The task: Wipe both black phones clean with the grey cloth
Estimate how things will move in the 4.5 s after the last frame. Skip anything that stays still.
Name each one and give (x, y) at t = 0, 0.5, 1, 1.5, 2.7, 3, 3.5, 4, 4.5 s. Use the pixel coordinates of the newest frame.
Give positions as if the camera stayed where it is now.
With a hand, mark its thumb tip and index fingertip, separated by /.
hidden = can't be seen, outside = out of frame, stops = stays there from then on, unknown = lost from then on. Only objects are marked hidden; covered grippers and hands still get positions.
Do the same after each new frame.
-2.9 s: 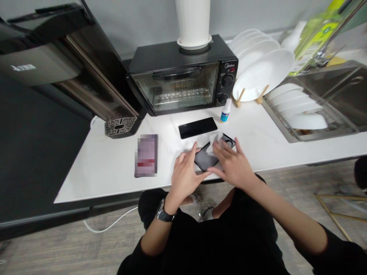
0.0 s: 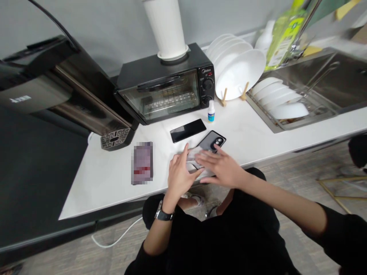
grey cloth: (195, 158) (202, 152) (207, 146) (205, 145) (195, 163) (197, 154) (198, 159) stops

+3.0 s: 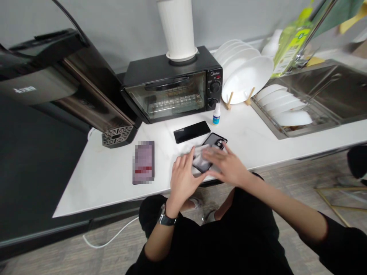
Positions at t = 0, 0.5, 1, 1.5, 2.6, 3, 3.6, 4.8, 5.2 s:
grey cloth: (201, 156) (201, 160) (200, 161) (200, 159) (216, 142) (198, 161) (218, 142) (201, 159) (218, 141)
right hand: (203, 176)/(200, 155) (206, 180)/(202, 157) (206, 179)/(203, 157) (205, 178)/(202, 155) (206, 169)/(206, 150) (200, 176)/(202, 155) (202, 176)/(203, 153) (207, 185)/(202, 162) (208, 175)/(206, 155)

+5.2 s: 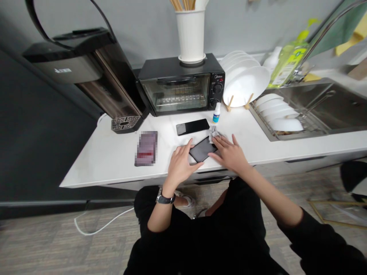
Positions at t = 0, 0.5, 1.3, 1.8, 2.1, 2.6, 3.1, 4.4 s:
grey cloth: (215, 136) (215, 138) (206, 144) (205, 149) (200, 151) stops

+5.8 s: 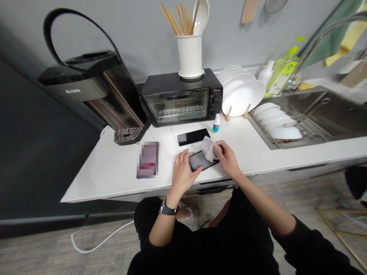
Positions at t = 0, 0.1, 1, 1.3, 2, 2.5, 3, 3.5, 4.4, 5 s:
grey cloth: (209, 149) (217, 144) (208, 150) (202, 151) (207, 153) (212, 148) (217, 139) (210, 153) (210, 147) (207, 152)
left hand: (200, 166)/(193, 154) (199, 166)/(193, 154) (196, 165)/(196, 164) stops
right hand: (215, 146)/(213, 148) (221, 143)/(218, 143) (198, 162)/(205, 143) (200, 159)/(204, 143) (189, 175)/(184, 158) (194, 159)/(191, 153) (196, 153)/(195, 149) (192, 160)/(187, 154) (200, 153)/(196, 148) (205, 148)/(200, 149)

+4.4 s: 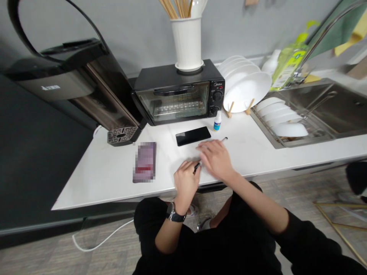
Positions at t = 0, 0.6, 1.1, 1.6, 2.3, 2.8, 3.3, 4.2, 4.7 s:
grey cloth: (212, 148) (208, 153) (205, 158) (207, 155) (209, 152) (199, 155) (210, 148) (224, 135) (198, 157)
right hand: (201, 154)/(197, 149) (206, 150)/(201, 150) (200, 160)/(197, 156) (198, 154)/(196, 152) (201, 154)/(198, 156) (199, 156)/(196, 155) (203, 156)/(195, 152) (208, 152)/(201, 149) (199, 155)/(192, 150)

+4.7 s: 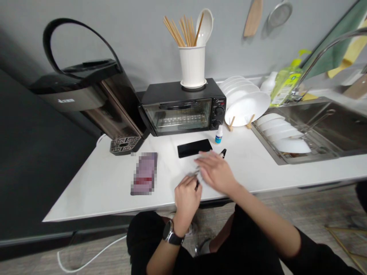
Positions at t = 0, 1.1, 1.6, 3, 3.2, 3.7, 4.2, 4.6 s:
grey cloth: (198, 171) (208, 163) (213, 161) (203, 164) (209, 155) (210, 152) (197, 172) (204, 172)
left hand: (197, 180)/(201, 182) (197, 179)/(199, 182) (200, 180)/(203, 181) (197, 178)/(199, 184) (202, 172)/(201, 174) (207, 165)/(210, 163) unknown
right hand: (200, 169)/(192, 164) (199, 170)/(191, 164) (205, 164)/(198, 160) (191, 183)/(186, 177) (212, 153)/(204, 160) (222, 147)/(204, 149) (194, 172)/(198, 164) (197, 166)/(197, 161)

